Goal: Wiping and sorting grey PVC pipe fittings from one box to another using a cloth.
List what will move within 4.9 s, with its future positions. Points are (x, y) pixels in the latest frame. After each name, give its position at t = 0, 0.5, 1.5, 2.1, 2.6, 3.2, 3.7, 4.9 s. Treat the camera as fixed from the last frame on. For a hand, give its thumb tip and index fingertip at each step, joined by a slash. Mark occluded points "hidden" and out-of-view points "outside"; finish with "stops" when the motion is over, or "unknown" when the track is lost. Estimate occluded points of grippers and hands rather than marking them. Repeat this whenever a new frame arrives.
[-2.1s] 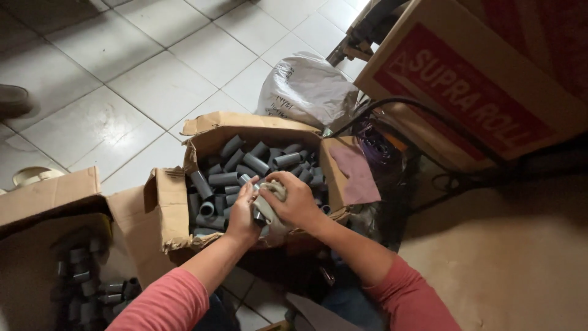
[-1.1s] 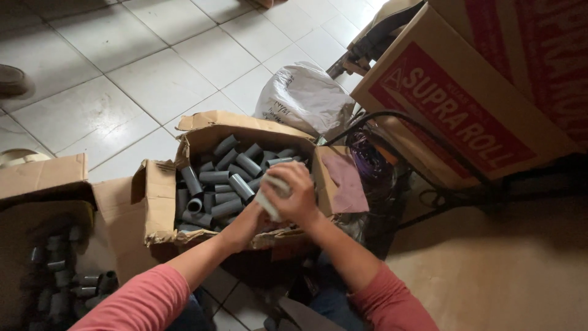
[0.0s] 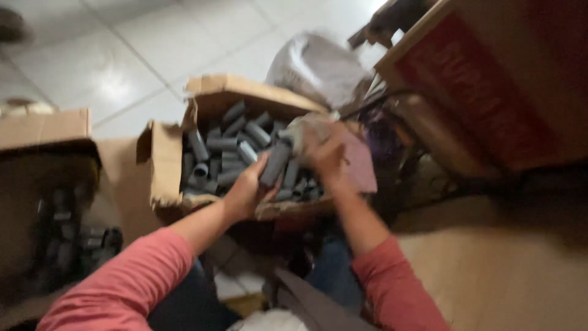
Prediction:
off-white and pink cloth: (306, 134) (322, 175) (308, 173) (278, 165) (286, 156) (275, 162) (278, 172) (322, 174)
grey PVC pipe fitting: (276, 163) (276, 143) (276, 143) (276, 143) (276, 143) (276, 143) (276, 143) hidden
grey PVC pipe fitting: hidden hidden (283, 167) (266, 173) hidden hidden hidden (283, 150)
left hand: (265, 151)/(276, 167) (262, 152)/(254, 133) (281, 174)/(282, 161) (286, 173)/(292, 163) (284, 169)/(288, 158) (280, 173)/(287, 167) (285, 176)/(289, 160) (271, 173)/(263, 157)
right hand: (306, 127)/(320, 121) (314, 161)/(318, 155) (294, 164)/(292, 152) (273, 153)/(278, 150) (272, 152)/(282, 141) (271, 162)/(276, 153) (278, 161)/(285, 152) (318, 155)/(319, 148)

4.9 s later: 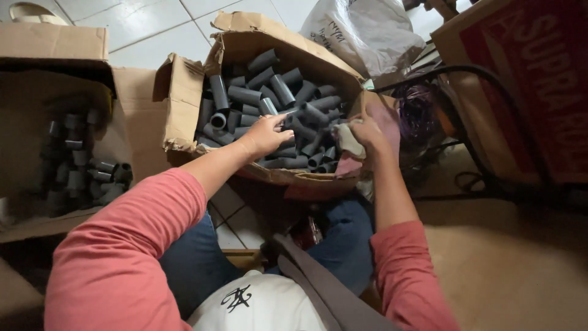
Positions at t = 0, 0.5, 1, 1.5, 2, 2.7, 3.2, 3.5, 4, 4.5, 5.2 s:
off-white and pink cloth: (348, 147) (329, 157) (327, 147) (342, 132) (340, 159) (340, 141) (317, 113) (319, 117) (343, 111) (328, 137) (293, 118)
grey PVC pipe fitting: hidden (338, 130) (345, 117) (349, 94) (305, 109) (310, 124) (301, 106) (304, 109) (313, 111) (317, 113) (302, 126)
left hand: (298, 137)/(291, 117) (289, 138)/(287, 122) (291, 141)/(289, 125) (289, 129)/(286, 114) (295, 117)/(285, 101) (301, 116)/(303, 118) (296, 103)/(297, 93) (297, 91)/(309, 103) (293, 87)/(308, 99) (310, 108)/(307, 130) (289, 116)/(294, 116)
right hand: (348, 126)/(350, 119) (331, 141)/(343, 134) (339, 128)/(349, 123) (346, 113)/(351, 98) (328, 147)/(319, 126) (338, 111)/(340, 102) (329, 95)/(333, 90) (335, 104)/(341, 95) (341, 94)/(342, 90) (332, 101)/(324, 101) (293, 118)/(300, 113)

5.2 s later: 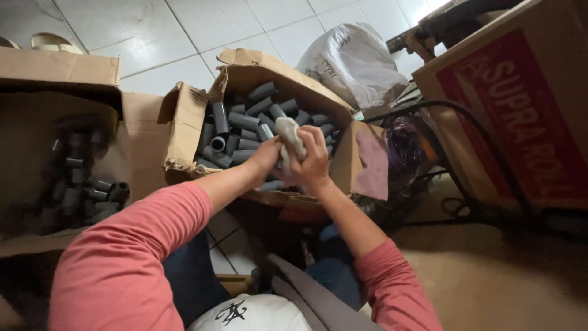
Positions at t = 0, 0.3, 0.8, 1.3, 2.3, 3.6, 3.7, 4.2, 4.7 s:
off-white and pink cloth: (289, 141) (326, 135) (338, 136) (329, 131) (325, 131) (300, 137) (310, 132) (301, 130) (298, 132)
left hand: (285, 139)/(290, 140) (296, 155)/(290, 149) (226, 126)/(208, 111) (229, 124)/(212, 100) (309, 155)/(304, 134) (313, 159)/(314, 150) (308, 160)/(308, 146) (300, 163)/(301, 144) (300, 155)/(306, 144)
right hand: (289, 141)/(296, 136) (328, 127)/(337, 125) (339, 126)/(349, 124) (329, 122)/(338, 118) (339, 126)/(335, 131) (306, 129)/(307, 129) (320, 122)/(320, 125) (310, 128)/(311, 122) (305, 130)/(307, 122)

